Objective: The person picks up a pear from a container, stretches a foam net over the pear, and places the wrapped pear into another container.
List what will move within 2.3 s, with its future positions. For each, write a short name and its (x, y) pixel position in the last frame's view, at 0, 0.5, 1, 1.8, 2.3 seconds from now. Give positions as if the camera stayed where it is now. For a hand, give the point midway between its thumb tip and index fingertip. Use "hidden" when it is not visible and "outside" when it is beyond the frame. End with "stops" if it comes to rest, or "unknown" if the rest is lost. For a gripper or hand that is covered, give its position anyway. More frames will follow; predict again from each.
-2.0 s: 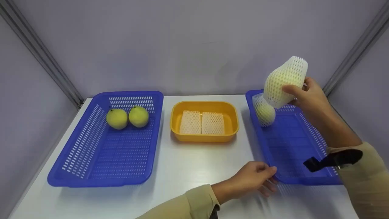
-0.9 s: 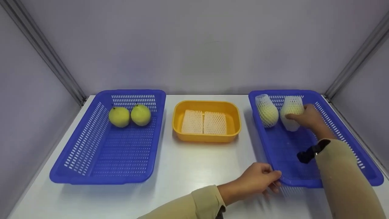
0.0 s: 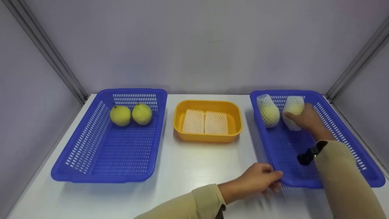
left hand: (280, 177) (280, 177) (279, 177) (256, 184) (230, 146)
right hand: (294, 108) (297, 107) (298, 106) (294, 89) (257, 90)

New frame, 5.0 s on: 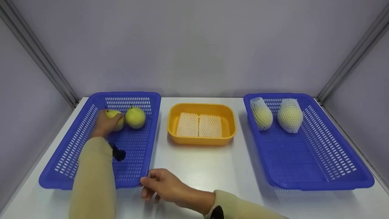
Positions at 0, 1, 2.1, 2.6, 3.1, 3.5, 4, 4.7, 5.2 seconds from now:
yellow-green pear: (114, 120) (106, 108) (126, 111) (166, 139) (181, 149) (188, 153) (197, 163) (201, 164) (201, 165)
left hand: (117, 111) (109, 99) (130, 101) (168, 125) (185, 135) (189, 141) (192, 154) (196, 156) (196, 158)
right hand: (143, 183) (147, 179) (189, 149) (193, 134) (186, 147) (193, 148) (203, 157) (208, 157) (206, 160)

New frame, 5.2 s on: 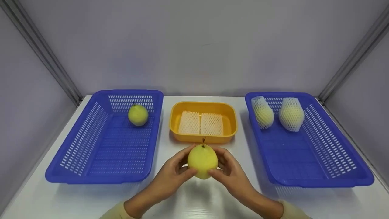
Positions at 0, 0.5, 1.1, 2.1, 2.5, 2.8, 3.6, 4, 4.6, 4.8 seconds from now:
left hand: (198, 154) (197, 153) (197, 155) (201, 163) (203, 163) (203, 160) (190, 143) (182, 136) (186, 136) (186, 135)
right hand: (208, 156) (211, 157) (211, 157) (209, 163) (209, 162) (209, 160) (217, 152) (222, 143) (222, 118) (222, 121)

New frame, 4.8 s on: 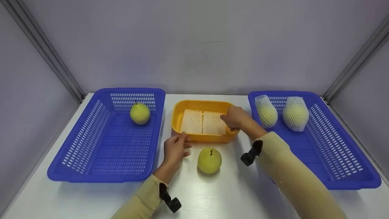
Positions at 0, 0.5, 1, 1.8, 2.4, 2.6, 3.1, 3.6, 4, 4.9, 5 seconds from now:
white foam net sleeve: (214, 123) (214, 123) (214, 123) (215, 113) (216, 103) (209, 104) (216, 121) (228, 142) (215, 153) (214, 157) (215, 157)
left hand: (188, 133) (190, 133) (190, 134) (188, 134) (189, 129) (197, 130) (201, 129) (201, 128) (205, 132) (206, 135) (206, 136)
right hand: (225, 120) (222, 127) (224, 128) (224, 112) (223, 107) (221, 111) (219, 133) (220, 148) (225, 147) (228, 142) (229, 140)

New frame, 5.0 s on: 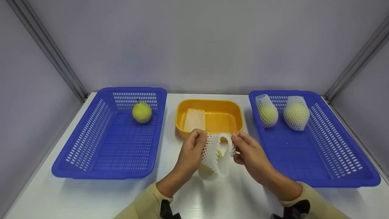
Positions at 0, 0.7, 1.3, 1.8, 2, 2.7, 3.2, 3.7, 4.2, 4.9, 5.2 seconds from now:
yellow-green pear: (210, 160) (210, 160) (210, 160) (210, 160) (211, 158) (210, 157) (210, 158) (210, 159) (210, 155) (215, 141) (216, 140)
white foam net sleeve: (216, 155) (212, 154) (212, 154) (211, 154) (211, 154) (210, 155) (211, 156) (210, 156) (210, 154) (216, 141) (217, 141)
left hand: (207, 134) (200, 143) (200, 143) (197, 142) (203, 149) (207, 154) (208, 153) (209, 153) (209, 147) (212, 133) (212, 135)
right hand: (230, 138) (221, 148) (222, 149) (224, 145) (219, 148) (213, 155) (215, 153) (213, 154) (214, 148) (225, 136) (226, 137)

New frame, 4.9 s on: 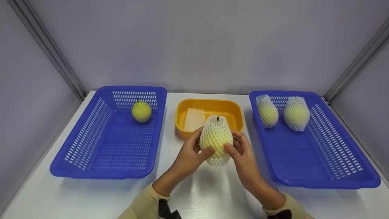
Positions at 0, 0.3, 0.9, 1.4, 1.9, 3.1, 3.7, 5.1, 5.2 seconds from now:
left hand: (213, 133) (213, 135) (209, 133) (210, 136) (205, 135) stops

